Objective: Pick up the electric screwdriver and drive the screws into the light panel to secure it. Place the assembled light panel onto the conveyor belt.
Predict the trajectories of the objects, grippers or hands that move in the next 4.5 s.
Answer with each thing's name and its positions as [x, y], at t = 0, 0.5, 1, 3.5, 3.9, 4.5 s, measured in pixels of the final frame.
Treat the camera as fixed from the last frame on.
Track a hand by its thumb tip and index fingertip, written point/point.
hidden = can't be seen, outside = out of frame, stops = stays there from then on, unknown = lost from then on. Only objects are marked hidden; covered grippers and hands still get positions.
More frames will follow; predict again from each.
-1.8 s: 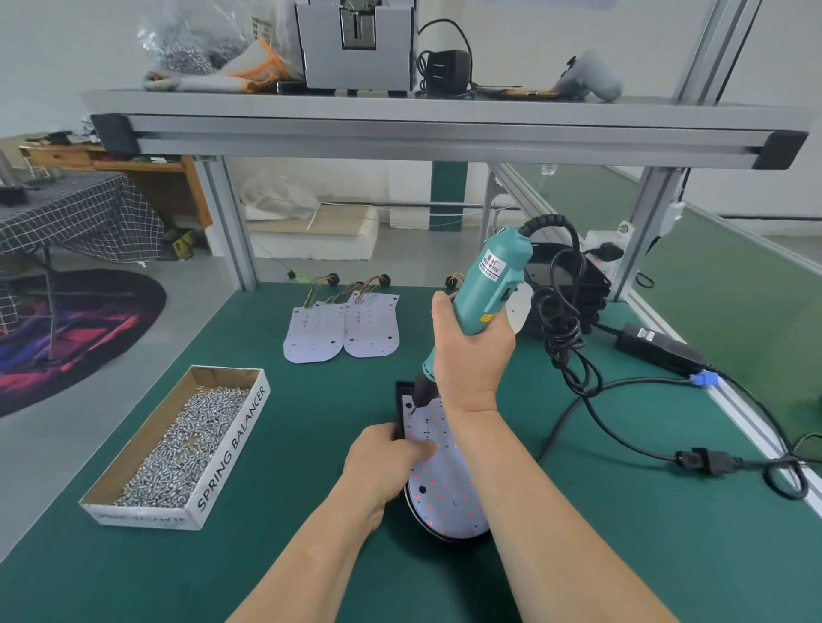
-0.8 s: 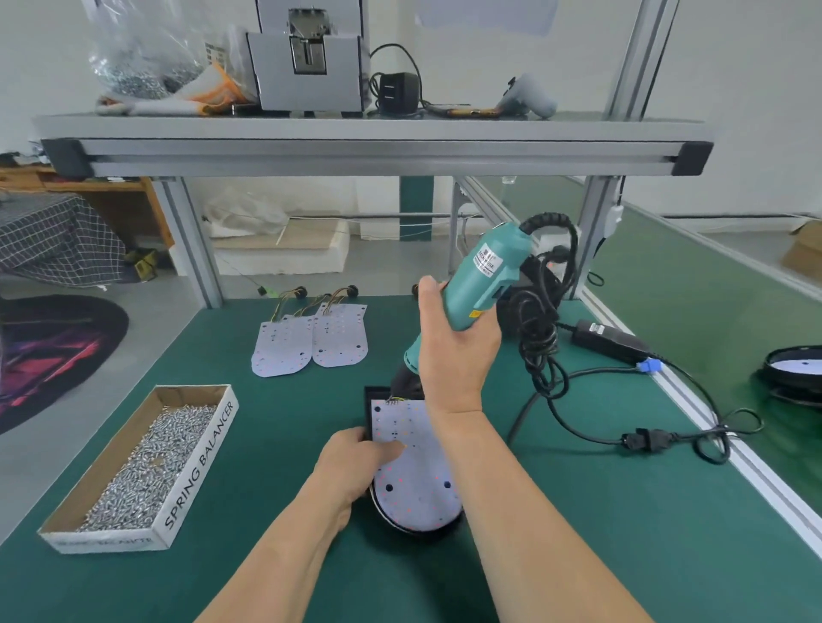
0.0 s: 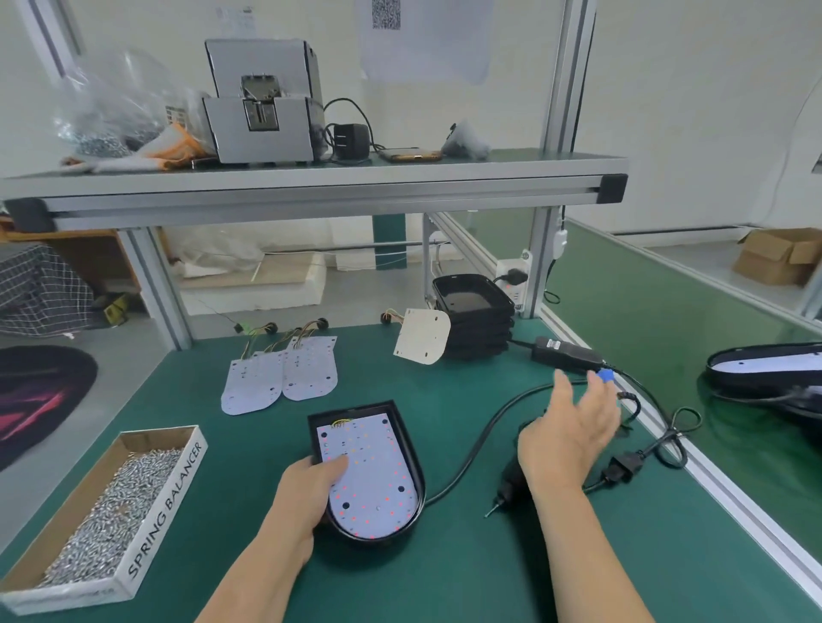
assembled light panel in black casing: [367, 473] [373, 475] [372, 472] hidden hidden outside
right hand: [548, 427]/[564, 379] [546, 398]/[535, 389] [476, 352]/[472, 354] unknown

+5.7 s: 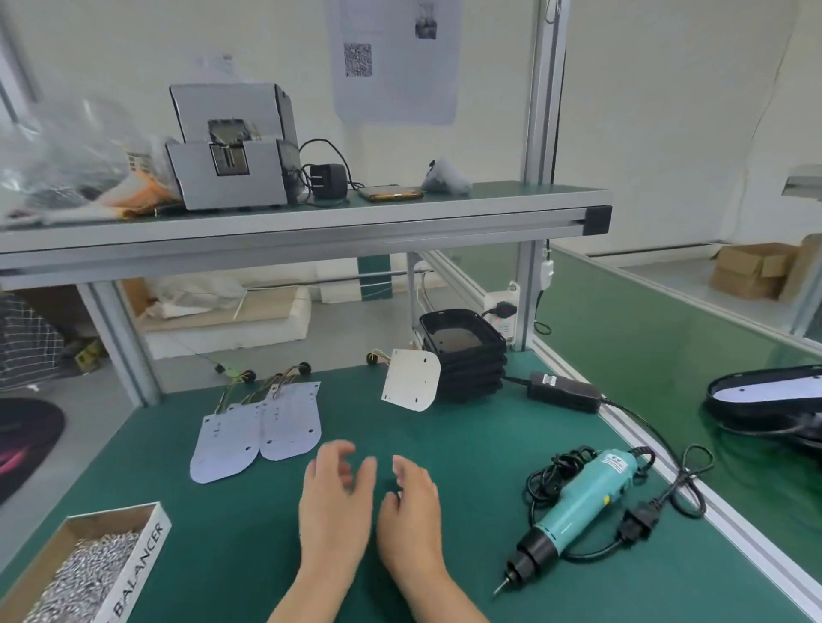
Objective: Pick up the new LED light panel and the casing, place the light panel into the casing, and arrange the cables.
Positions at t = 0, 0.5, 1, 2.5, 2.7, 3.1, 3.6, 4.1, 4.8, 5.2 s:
white LED board with cable: [411, 379] hidden hidden [405, 399] [403, 437] [401, 462] [353, 453] [316, 437] [296, 467] [315, 510]
black plastic casing: [460, 333] [460, 333] [460, 333] [331, 538] [289, 595] [267, 611] stops

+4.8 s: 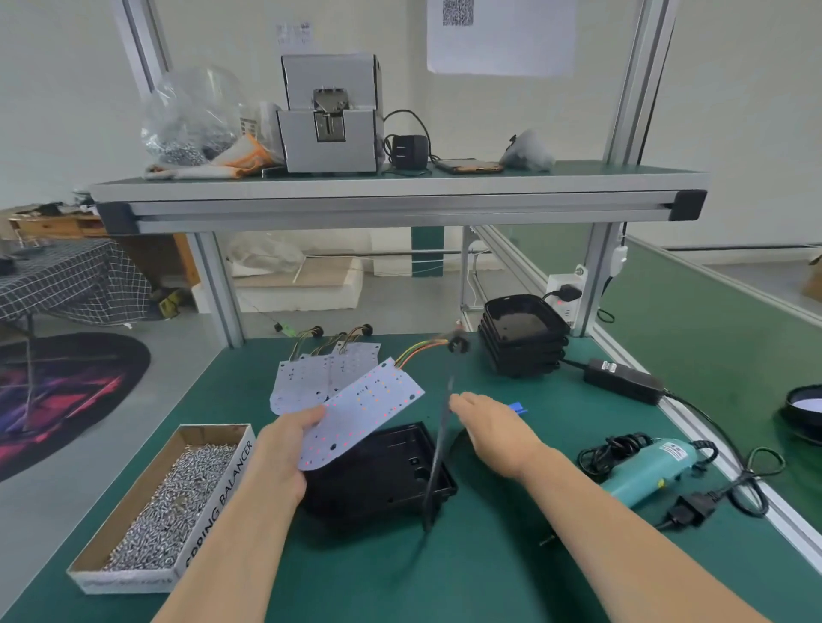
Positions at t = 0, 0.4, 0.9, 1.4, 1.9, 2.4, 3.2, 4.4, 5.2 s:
white LED board with cable: [358, 414] [373, 454] [390, 469] [357, 439] [389, 471] [388, 473] [381, 474] [358, 457] [320, 441]
black plastic casing: [378, 475] [378, 475] [411, 451] [363, 408] [409, 416] [403, 417] [409, 433] [396, 411] [367, 431]
left hand: [326, 411]/[329, 412] [350, 447]/[356, 452] [357, 440]/[351, 448] [312, 425]/[316, 432] [369, 442]/[354, 451] [370, 442]/[360, 447] [360, 434]/[353, 444] [318, 415]/[319, 424] [291, 417]/[309, 406]
right hand: [485, 428]/[453, 422] [488, 436]/[472, 437] [509, 381]/[508, 396] [587, 349]/[583, 354] [456, 353]/[452, 374] [436, 371]/[433, 380] [501, 365]/[463, 310] [448, 443]/[411, 395] [410, 436]/[382, 375]

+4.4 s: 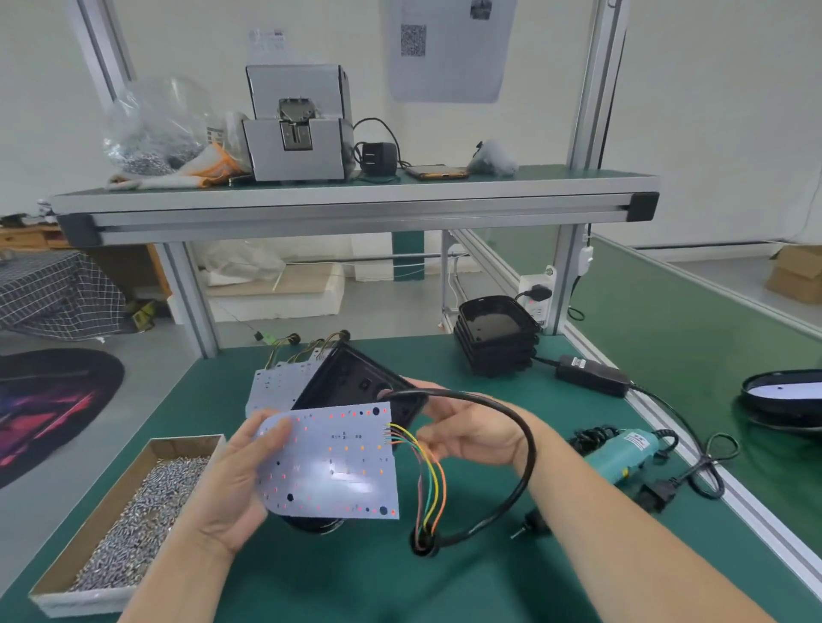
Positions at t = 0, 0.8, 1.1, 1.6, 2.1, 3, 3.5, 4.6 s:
white LED board with cable: [330, 461] [293, 448] [308, 452] [322, 470] [331, 479] [336, 488] [345, 495] [319, 442]
black plastic casing: [347, 411] [324, 432] [330, 427] [337, 427] [347, 428] [354, 433] [361, 435] [343, 420]
left hand: [289, 422]/[290, 430] [263, 425]/[281, 413] [268, 425]/[275, 427] [278, 434]/[274, 447] [286, 434]/[289, 438] [297, 438]/[295, 448] [316, 443]/[312, 454] [270, 411]/[271, 423]
right hand: [421, 444]/[383, 398] [383, 439]/[354, 380] [424, 444]/[396, 429] [400, 393]/[384, 360] [396, 415]/[388, 415] [401, 429]/[395, 414] [398, 427]/[403, 417] [409, 376]/[391, 415]

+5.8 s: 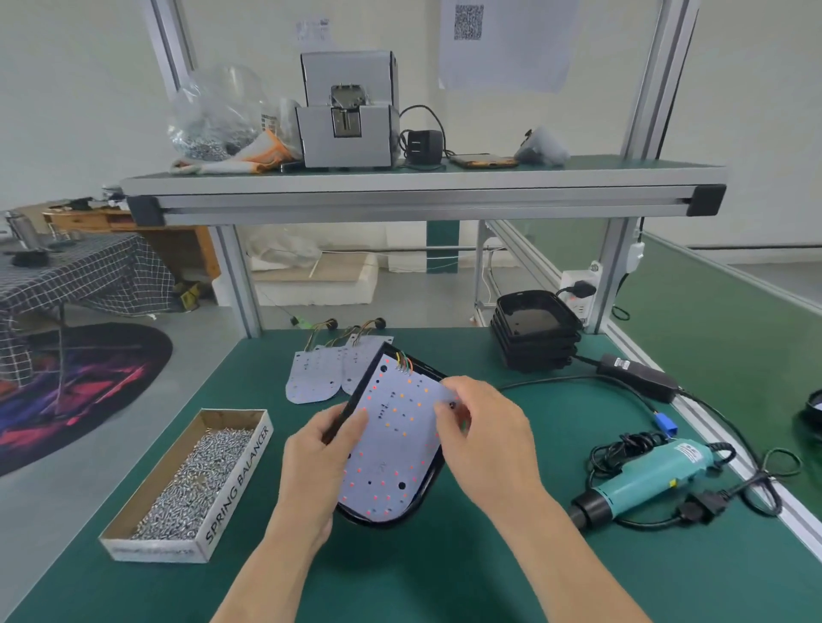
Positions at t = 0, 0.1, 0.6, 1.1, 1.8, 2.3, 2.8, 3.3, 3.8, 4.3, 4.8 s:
white LED board with cable: [392, 438] [391, 438] [396, 438] [395, 438] [402, 461] [400, 472] [408, 480] [405, 497] [390, 451] [363, 480] hidden
black plastic casing: [392, 435] [391, 437] [400, 437] [396, 435] [405, 459] [404, 472] [412, 480] [409, 494] [393, 451] [358, 476] [340, 463]
left hand: [364, 410]/[363, 400] [361, 410]/[367, 409] [358, 412]/[371, 410] [371, 416]/[363, 405] [386, 432]/[386, 418] [392, 417]/[401, 419] [409, 418]/[404, 430] [394, 414]/[394, 452] [395, 402]/[393, 364] [342, 442]/[334, 417] [312, 374]/[339, 330]
right hand: [446, 402]/[439, 391] [445, 408]/[441, 392] [439, 438]/[413, 428] [462, 377]/[461, 360] [440, 387]/[443, 364] [448, 400]/[444, 395] [445, 405]/[452, 406] [446, 417]/[444, 419] [465, 388]/[436, 371] [433, 440]/[422, 420] [385, 406]/[427, 424]

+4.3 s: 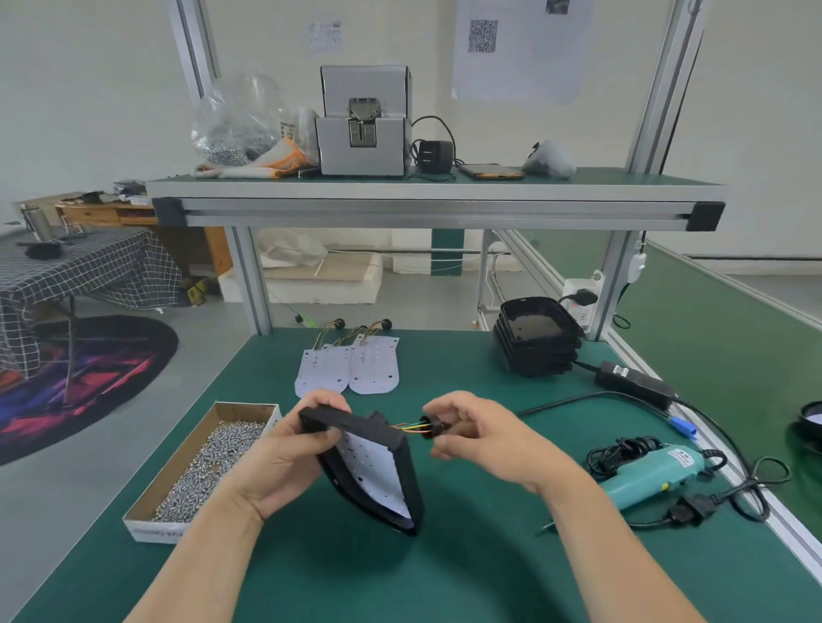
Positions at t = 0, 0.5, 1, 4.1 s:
black plastic casing: [367, 468] [352, 455] [360, 475] [384, 463]
left hand: [354, 436]/[346, 412] [327, 371]/[354, 331] [383, 397]/[356, 414] [400, 404]/[397, 417]
right hand: [438, 438]/[428, 418] [395, 403]/[434, 421] [386, 377]/[399, 396] [410, 395]/[407, 391]

